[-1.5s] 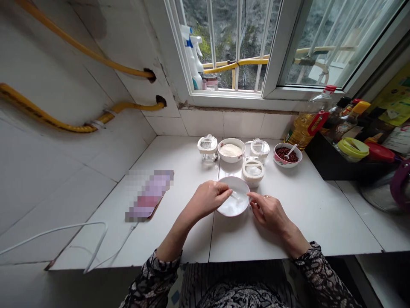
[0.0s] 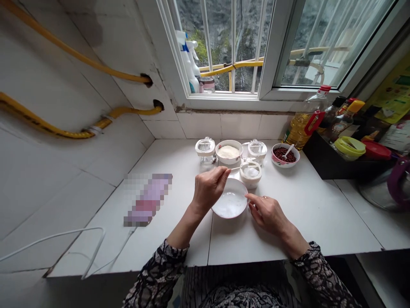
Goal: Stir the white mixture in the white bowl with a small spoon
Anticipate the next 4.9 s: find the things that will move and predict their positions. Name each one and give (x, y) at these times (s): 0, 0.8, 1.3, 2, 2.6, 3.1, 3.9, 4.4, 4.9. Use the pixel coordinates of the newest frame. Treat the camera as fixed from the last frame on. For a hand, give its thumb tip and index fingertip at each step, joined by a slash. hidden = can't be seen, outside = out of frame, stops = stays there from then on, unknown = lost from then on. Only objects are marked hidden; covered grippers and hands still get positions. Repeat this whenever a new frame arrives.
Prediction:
small white plastic spoon: (240, 168) (236, 169) (231, 195) (232, 193) (228, 166) (238, 165) (235, 197) (233, 194) (232, 192)
left hand: (228, 171)/(228, 177) (224, 172)/(225, 180) (223, 187)/(220, 198) (225, 185)/(217, 196) (220, 161)/(217, 174) (228, 167)/(227, 174) (231, 190)/(222, 203) (229, 188)/(223, 198) (226, 184)/(218, 194)

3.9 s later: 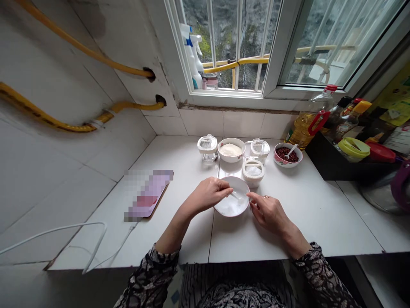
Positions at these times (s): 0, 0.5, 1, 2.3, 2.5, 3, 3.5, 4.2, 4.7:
left hand: (233, 189)/(224, 201) (232, 186)/(225, 196) (229, 182)/(220, 192) (226, 184)/(219, 195) (229, 189)/(220, 200) (231, 190)/(227, 199) (231, 180)/(225, 190) (230, 187)/(220, 198) (231, 187)/(222, 197)

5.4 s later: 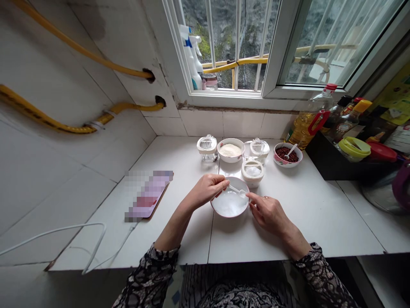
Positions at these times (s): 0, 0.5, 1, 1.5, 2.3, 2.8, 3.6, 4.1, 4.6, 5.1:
left hand: (230, 182)/(220, 192) (230, 181)/(220, 192) (230, 181)/(221, 192) (230, 181)/(221, 192) (230, 182)/(221, 192) (230, 182)/(221, 192) (230, 182)/(221, 193) (228, 182)/(221, 193) (232, 188)/(225, 199) (230, 190)/(223, 202)

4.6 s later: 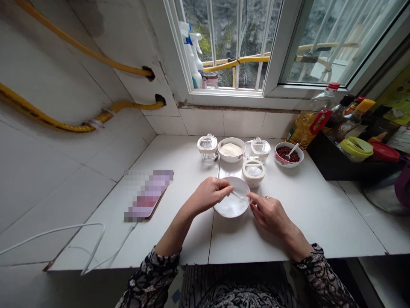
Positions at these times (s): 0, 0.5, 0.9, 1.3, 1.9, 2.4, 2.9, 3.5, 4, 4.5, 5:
small white plastic spoon: (238, 195) (234, 198) (231, 194) (229, 193) (229, 192) (245, 165) (251, 171) (252, 166) (251, 170) (251, 165) (254, 166)
left hand: (233, 188)/(226, 200) (231, 190)/(223, 202) (226, 187)/(217, 197) (224, 187)/(213, 197) (225, 187)/(216, 196) (234, 162)/(227, 175) (243, 170)/(239, 178) (245, 161)/(236, 171) (245, 163)/(238, 172) stops

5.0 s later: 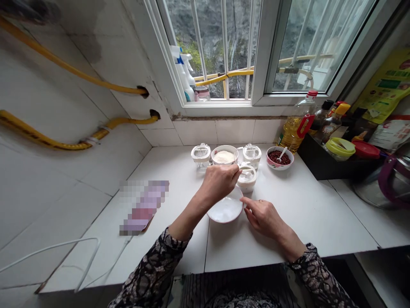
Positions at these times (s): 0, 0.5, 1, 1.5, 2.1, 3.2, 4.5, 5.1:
small white plastic spoon: (245, 170) (243, 171) (222, 202) (231, 194) (228, 190) (254, 204) (244, 194) (245, 187)
white bowl of white mixture: (225, 205) (225, 205) (225, 205) (225, 205) (225, 204) (250, 211) (240, 208) (244, 204)
cream seasoning jar with flip lid: (247, 179) (247, 179) (247, 179) (247, 179) (247, 179) (246, 175) (213, 185) (213, 185)
left hand: (238, 170)/(232, 179) (233, 168)/(226, 180) (217, 199)/(209, 210) (231, 193)/(224, 197) (214, 192)/(222, 191) (246, 189)/(245, 165) (230, 219)/(227, 202) (226, 218)/(231, 208)
right hand: (248, 208)/(239, 199) (249, 208)/(240, 200) (251, 204)/(244, 198) (231, 198)/(226, 194) (236, 191)/(232, 193) (261, 199)/(258, 203) (250, 191)/(244, 192) (250, 182)/(252, 188)

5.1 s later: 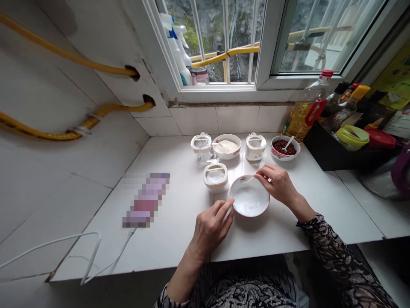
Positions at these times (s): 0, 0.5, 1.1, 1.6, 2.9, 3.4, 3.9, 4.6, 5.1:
small white plastic spoon: (249, 180) (248, 190) (241, 194) (243, 191) (229, 171) (247, 187) (244, 195) (246, 192) (247, 190)
left hand: (230, 210)/(234, 200) (236, 217)/(241, 211) (237, 215)/(238, 211) (238, 215)/(238, 211) (239, 215)/(239, 212) (234, 215)/(237, 210) stops
right hand: (255, 174)/(257, 180) (254, 180)/(258, 187) (245, 188)/(249, 194) (248, 181)/(251, 190) (237, 168)/(239, 175) (253, 169)/(260, 180) (247, 176)/(258, 187) (251, 174)/(261, 185) (252, 172)/(260, 186)

